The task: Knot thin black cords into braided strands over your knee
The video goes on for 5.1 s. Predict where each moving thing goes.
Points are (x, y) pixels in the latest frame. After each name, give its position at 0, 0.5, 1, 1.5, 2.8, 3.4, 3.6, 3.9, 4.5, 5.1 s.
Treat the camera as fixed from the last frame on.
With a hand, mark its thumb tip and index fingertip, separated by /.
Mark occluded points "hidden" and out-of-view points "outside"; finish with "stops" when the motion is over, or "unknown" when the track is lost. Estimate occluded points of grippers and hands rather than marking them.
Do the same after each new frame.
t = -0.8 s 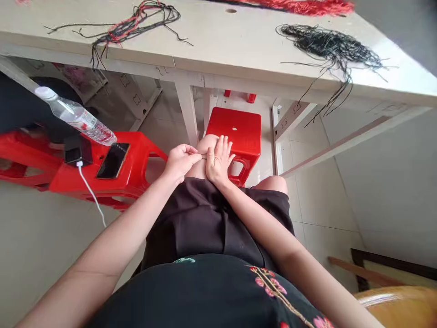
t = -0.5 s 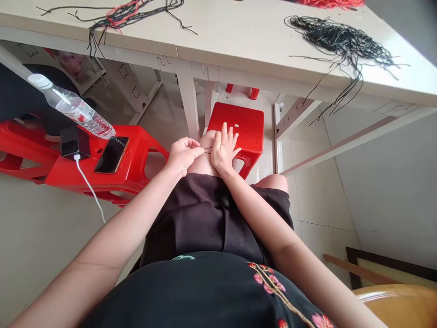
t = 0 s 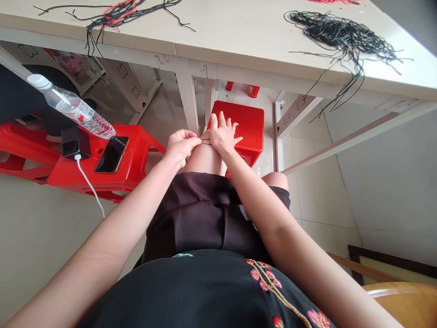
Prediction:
thin black cord: (206, 141) (208, 142) (208, 143) (205, 143) (201, 149) (212, 146) hidden hidden hidden (214, 149)
left hand: (201, 144)/(194, 139) (204, 144)/(200, 140) (203, 147)/(204, 143) (199, 144)/(198, 135) (194, 149)/(192, 145) (212, 149)/(209, 147) (209, 149)/(206, 154) (209, 150)/(205, 156) (207, 153)/(206, 156) (215, 146)/(209, 150)
right hand: (213, 115)/(220, 113) (216, 113)/(218, 117) (217, 112)/(219, 118) (215, 114)/(217, 119) (213, 120)/(212, 127) (214, 119)/(210, 131) (216, 120)/(210, 131) (216, 121)/(211, 132) (217, 122)/(210, 132) (212, 154)/(212, 143)

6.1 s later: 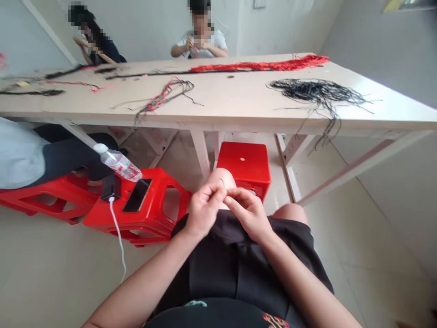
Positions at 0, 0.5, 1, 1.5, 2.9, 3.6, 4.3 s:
thin black cord: (223, 185) (222, 200) (213, 203) (220, 202) (212, 201) (205, 201) (218, 209)
left hand: (226, 189)/(224, 192) (230, 206)/(228, 209) (225, 208)/(223, 213) (215, 200)/(222, 204) (219, 207)/(218, 205) (215, 201)/(218, 206) (204, 210)/(205, 215)
right hand: (226, 200)/(225, 196) (228, 207)/(227, 211) (220, 215)/(220, 215) (225, 205)/(224, 213) (220, 202)/(217, 214) (213, 211)/(214, 207) (235, 200)/(233, 203)

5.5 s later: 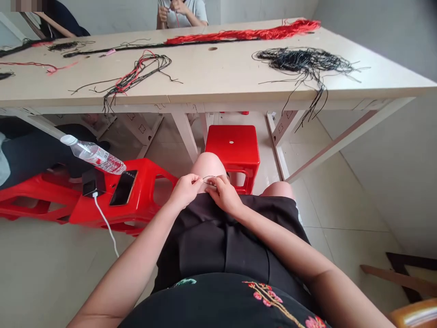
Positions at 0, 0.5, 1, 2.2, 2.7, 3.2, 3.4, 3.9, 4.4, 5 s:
thin black cord: (208, 180) (205, 183) (202, 188) hidden (199, 166) (201, 162) stops
left hand: (202, 181)/(201, 186) (201, 185)/(201, 190) (199, 188)/(200, 193) (200, 148)/(198, 143) (200, 169)/(196, 168) (200, 167)/(196, 165) (202, 166)/(196, 164) (204, 166)/(196, 165) (199, 166)/(199, 164) (197, 167)/(195, 163)
right hand: (208, 189)/(207, 184) (212, 192)/(209, 179) (196, 204)/(202, 181) (196, 152)/(198, 143) (199, 145)/(203, 144) (199, 140)/(206, 154) stops

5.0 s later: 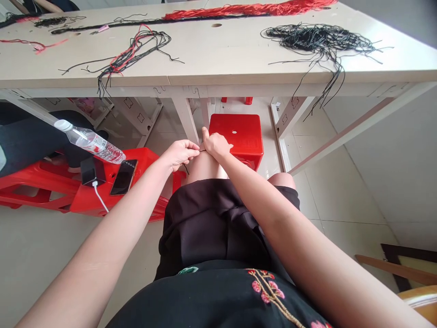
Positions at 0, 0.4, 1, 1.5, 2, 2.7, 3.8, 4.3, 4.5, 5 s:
thin black cord: (202, 150) (201, 150) (197, 153) (198, 152) (196, 152) (198, 154) (207, 151) (207, 152) (208, 153) (211, 154)
left hand: (199, 156)/(197, 150) (198, 149)/(196, 149) (193, 153)/(190, 150) (192, 155)/(191, 149) (187, 145)/(189, 151) (192, 156)/(191, 152) (205, 153)/(204, 157) (207, 154)/(208, 155) (209, 155)/(208, 156) (206, 153)/(204, 156)
right hand: (203, 125)/(207, 141) (203, 126)/(206, 142) (203, 127)/(205, 142) (203, 128)/(205, 142) (203, 128)/(205, 143) (204, 128)/(205, 144) (207, 127)/(204, 146) (208, 132)/(205, 137) (208, 133)/(204, 139) (215, 153)/(214, 149)

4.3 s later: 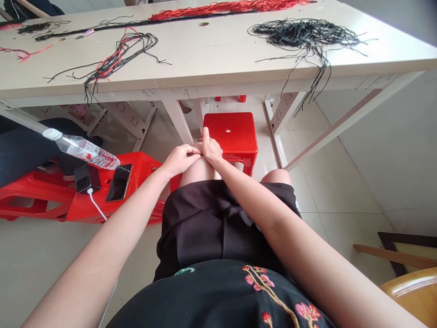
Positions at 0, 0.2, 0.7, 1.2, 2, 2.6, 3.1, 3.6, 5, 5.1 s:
thin black cord: (201, 154) (202, 154) (203, 156) (207, 165) (200, 178) (197, 183) (202, 171) (205, 180) (203, 179) (201, 179)
left hand: (200, 156)/(201, 157) (202, 157)/(201, 158) (198, 156)/(197, 158) (205, 165)/(203, 169) (200, 178)/(197, 181) (196, 182)/(191, 187) (188, 174)/(187, 177) (192, 182)/(190, 186) stops
right hand: (200, 134)/(198, 139) (200, 135)/(197, 140) (207, 155)/(207, 151) (212, 162)/(211, 167) (200, 174)/(202, 180) (200, 188)/(202, 191) (216, 165)/(216, 168) unknown

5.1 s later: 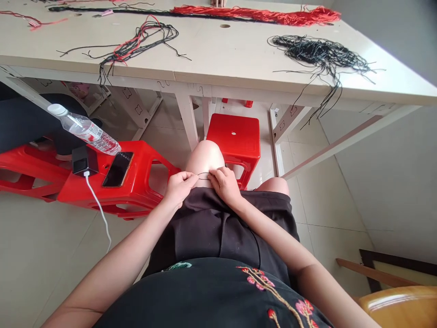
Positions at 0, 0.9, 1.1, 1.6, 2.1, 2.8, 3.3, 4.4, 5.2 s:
thin black cord: (204, 176) (209, 175) (204, 175) (205, 165) (206, 161) (206, 155) (206, 154) (202, 154) (199, 157)
left hand: (199, 177)/(196, 180) (200, 177)/(199, 180) (200, 177)/(200, 179) (202, 166)/(201, 169) (203, 163)/(202, 164) (203, 157)/(199, 158) (204, 155)/(200, 157) (196, 155)/(194, 150) (191, 159)/(191, 156)
right hand: (212, 176)/(211, 172) (219, 178)/(217, 174) (201, 182)/(209, 161) (209, 152)/(214, 138) (209, 146)/(213, 134) (210, 131)/(216, 127) (210, 127)/(216, 128) (210, 129)/(217, 129) (210, 131)/(216, 131)

